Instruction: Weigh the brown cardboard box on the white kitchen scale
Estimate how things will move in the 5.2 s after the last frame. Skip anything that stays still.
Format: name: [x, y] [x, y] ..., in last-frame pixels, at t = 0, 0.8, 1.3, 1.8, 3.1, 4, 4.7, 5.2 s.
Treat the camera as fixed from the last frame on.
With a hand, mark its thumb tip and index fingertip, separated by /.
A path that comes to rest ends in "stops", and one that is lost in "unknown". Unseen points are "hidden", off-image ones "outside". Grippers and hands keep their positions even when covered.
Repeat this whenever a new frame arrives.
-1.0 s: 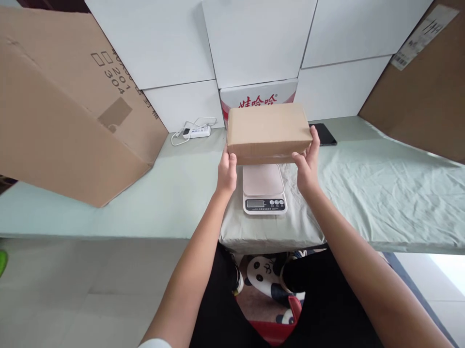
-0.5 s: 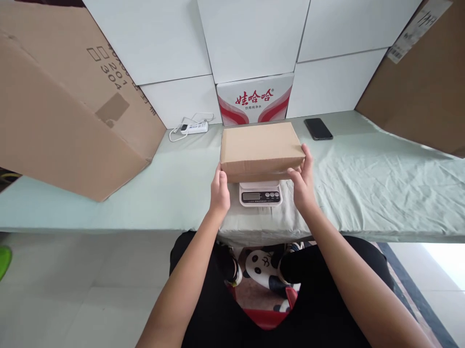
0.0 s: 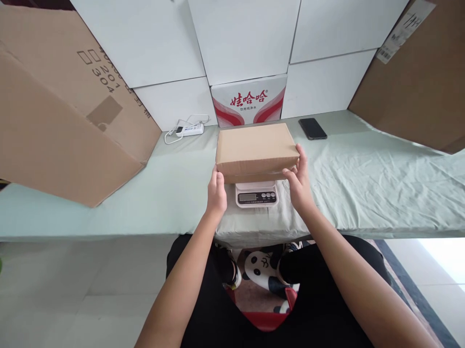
left hand: [217, 170]/[225, 158] [188, 165]/[198, 158] [191, 166]/[201, 158] [194, 164]/[205, 158] [200, 165]/[212, 158] [203, 164]/[212, 158] [210, 166]/[219, 160] [215, 166]/[222, 159]
right hand: [281, 168]/[294, 144] [315, 158]/[322, 145] [310, 159]/[311, 151] [307, 159]/[307, 151] [303, 160]/[302, 152] [310, 157]/[308, 154] unknown

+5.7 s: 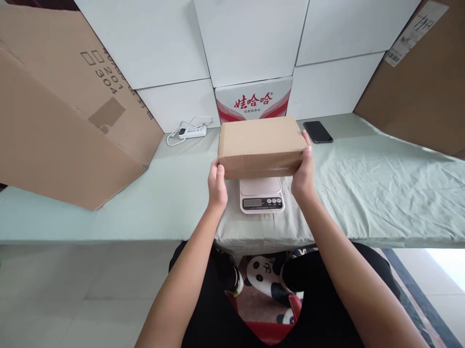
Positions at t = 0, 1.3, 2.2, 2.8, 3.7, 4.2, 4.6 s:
small brown cardboard box: [261, 148] [259, 139] [258, 140] [258, 140] [258, 141] [259, 133] [262, 135]
left hand: [219, 161]/[226, 157] [228, 145]/[234, 146] stops
right hand: [310, 144]/[300, 130] [294, 133]/[288, 127] [295, 132]/[292, 126] [288, 135]/[286, 129] [284, 139]/[287, 129] [286, 133]/[290, 121] [289, 136]/[298, 117]

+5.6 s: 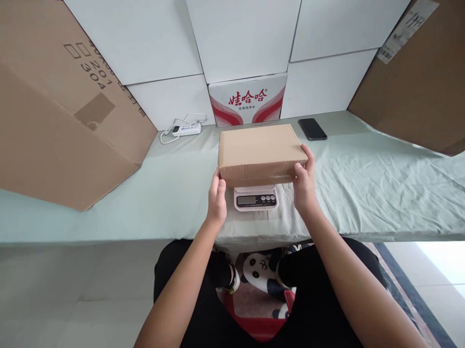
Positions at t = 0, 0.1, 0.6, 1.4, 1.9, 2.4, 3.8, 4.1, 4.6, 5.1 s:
left hand: [222, 177]/[224, 162] [221, 176]/[224, 162] [221, 175]/[223, 161] [206, 171]/[208, 158] [206, 171]/[210, 159] unknown
right hand: [293, 164]/[300, 145] [293, 164]/[298, 145] [292, 164]/[298, 145] [306, 160]/[312, 142] [307, 159]/[311, 143] [305, 159]/[305, 145] [304, 158]/[301, 147] [303, 159]/[300, 147] stops

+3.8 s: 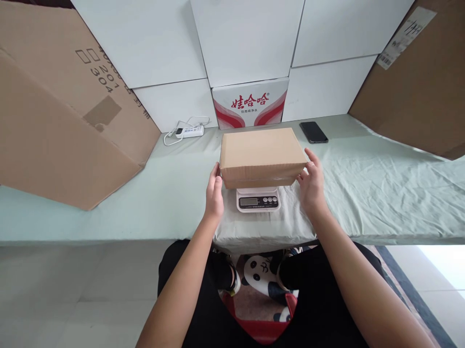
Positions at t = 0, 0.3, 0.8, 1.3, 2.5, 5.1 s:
left hand: [218, 174]/[219, 162] [219, 174]/[220, 161] [221, 172]/[223, 160] [221, 173]/[222, 160] [223, 174]/[224, 160] [228, 172]/[227, 156]

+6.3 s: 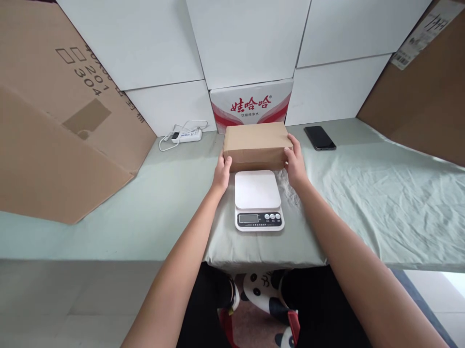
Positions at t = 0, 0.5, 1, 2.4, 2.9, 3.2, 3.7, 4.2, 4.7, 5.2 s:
small brown cardboard box: [257, 147] [256, 147] [256, 147] [263, 171] stops
left hand: [230, 153]/[230, 145] [228, 153]/[228, 145] [219, 152]/[232, 150] [211, 194]/[221, 180] [213, 191]/[222, 177] [213, 190]/[222, 176] [213, 190]/[222, 176] [189, 184]/[202, 171] [197, 187]/[208, 172] [203, 188]/[210, 172]
right hand: [283, 146]/[286, 136] [285, 145]/[287, 134] [286, 147]/[289, 136] [298, 191]/[310, 164] [296, 190]/[309, 162] [295, 190]/[309, 160] [296, 189]/[308, 160] [313, 182]/[323, 157] stops

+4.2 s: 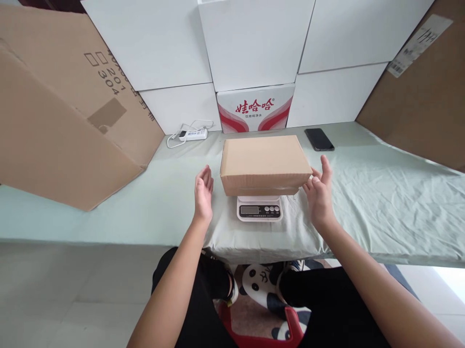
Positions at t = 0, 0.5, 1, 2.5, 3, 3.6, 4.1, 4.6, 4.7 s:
small brown cardboard box: [265, 165] [265, 165] [265, 165] [265, 166] [265, 163] [259, 139] [259, 145] stops
left hand: [197, 176]/[208, 166] [205, 178]/[214, 166] [209, 180]/[216, 167] [218, 181]/[227, 168] [221, 177]/[228, 162] [222, 149]/[229, 140] [223, 147]/[235, 146] [216, 147]/[221, 143] [212, 147]/[218, 143]
right hand: [309, 178]/[320, 155] [308, 176]/[317, 157] [311, 175]/[319, 155] [302, 178]/[306, 156] [298, 175]/[306, 153] [286, 146]/[290, 132] [283, 147]/[286, 137] [312, 139]/[315, 127] [322, 140]/[324, 129]

